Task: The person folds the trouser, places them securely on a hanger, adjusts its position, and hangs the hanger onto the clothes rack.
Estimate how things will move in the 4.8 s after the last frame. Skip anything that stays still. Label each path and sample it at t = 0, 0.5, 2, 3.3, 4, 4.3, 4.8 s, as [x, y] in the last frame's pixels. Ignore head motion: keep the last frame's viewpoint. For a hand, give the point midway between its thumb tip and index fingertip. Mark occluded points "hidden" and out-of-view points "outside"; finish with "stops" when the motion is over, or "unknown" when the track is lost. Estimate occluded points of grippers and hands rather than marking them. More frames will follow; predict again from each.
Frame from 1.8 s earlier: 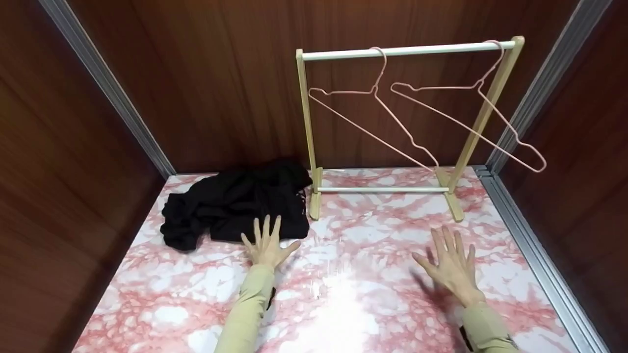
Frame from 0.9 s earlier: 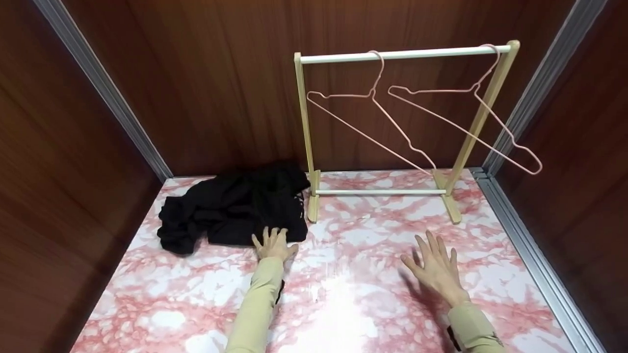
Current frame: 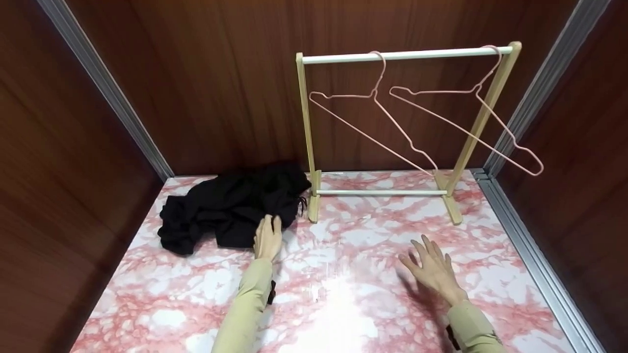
black trousers: [235, 207] [239, 220] [269, 234] [301, 247] [302, 248] [313, 249] [333, 251]
left hand: [281, 213] [303, 210] [329, 255] [284, 239] [285, 238] [289, 233] [293, 231]
right hand: [411, 244] [402, 244] [371, 224] [409, 235] [409, 228] [426, 221] [455, 231]

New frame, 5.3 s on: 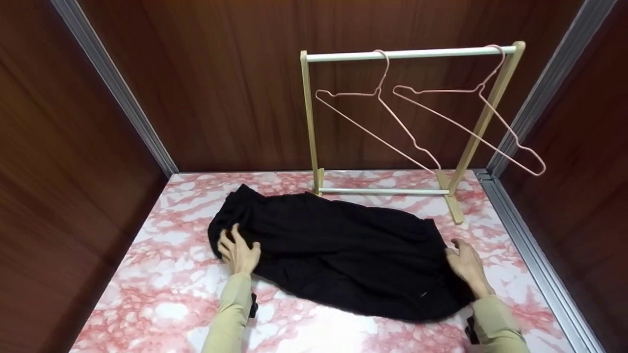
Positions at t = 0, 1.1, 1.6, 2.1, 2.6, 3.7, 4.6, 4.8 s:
black trousers: [339, 253] [335, 256] [342, 253] [343, 252] [342, 255] [337, 269] stops
left hand: [251, 229] [232, 238] [222, 200] [241, 179] [250, 231] unknown
right hand: [453, 240] [442, 228] [457, 220] [471, 223] [463, 236] [493, 238] [465, 249] [465, 250]

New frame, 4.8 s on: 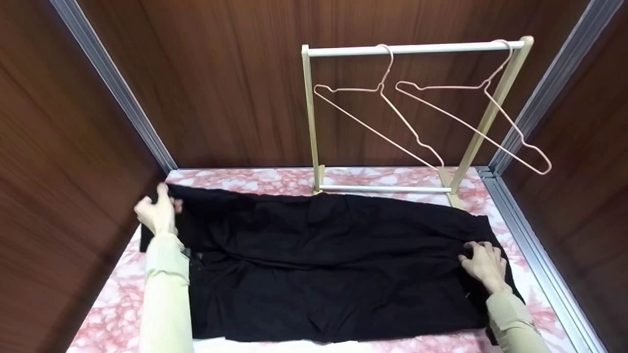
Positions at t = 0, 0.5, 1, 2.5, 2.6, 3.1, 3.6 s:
left hand: [173, 189] [212, 191] [252, 237] [262, 236] [263, 237] [261, 230] [262, 236]
right hand: [467, 248] [467, 248] [498, 243] [496, 246] [494, 244] [512, 220] [493, 234]

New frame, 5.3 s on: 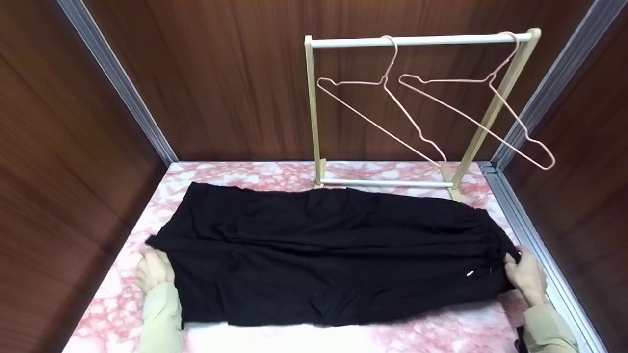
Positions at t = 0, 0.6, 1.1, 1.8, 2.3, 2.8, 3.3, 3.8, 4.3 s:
left hand: [159, 251] [163, 267] [157, 265] [147, 237] [178, 242] [281, 294] [283, 279] [285, 285] [269, 272]
right hand: [515, 247] [513, 256] [516, 256] [518, 250] [519, 258] [512, 266] [513, 265] [509, 268] [512, 263]

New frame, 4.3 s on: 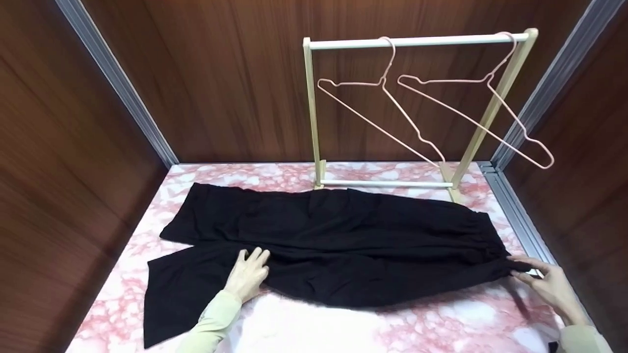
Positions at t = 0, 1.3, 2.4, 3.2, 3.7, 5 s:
black trousers: [333, 250] [342, 249] [342, 240] [353, 232] [352, 233] [338, 253]
left hand: [270, 273] [194, 252] [143, 208] [188, 154] [299, 223] [267, 243]
right hand: [512, 262] [537, 265] [548, 246] [538, 217] [457, 237] [451, 229]

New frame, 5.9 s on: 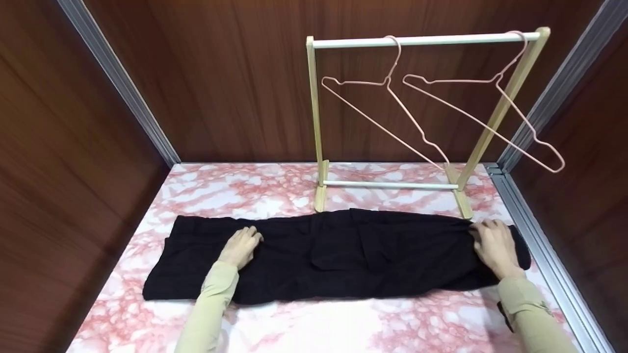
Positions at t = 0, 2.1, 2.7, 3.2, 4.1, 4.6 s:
black trousers: [339, 256] [352, 260] [351, 261] [352, 257] [352, 258] [347, 259]
left hand: [262, 238] [209, 244] [212, 252] [179, 227] [182, 253] [156, 247]
right hand: [478, 229] [547, 256] stops

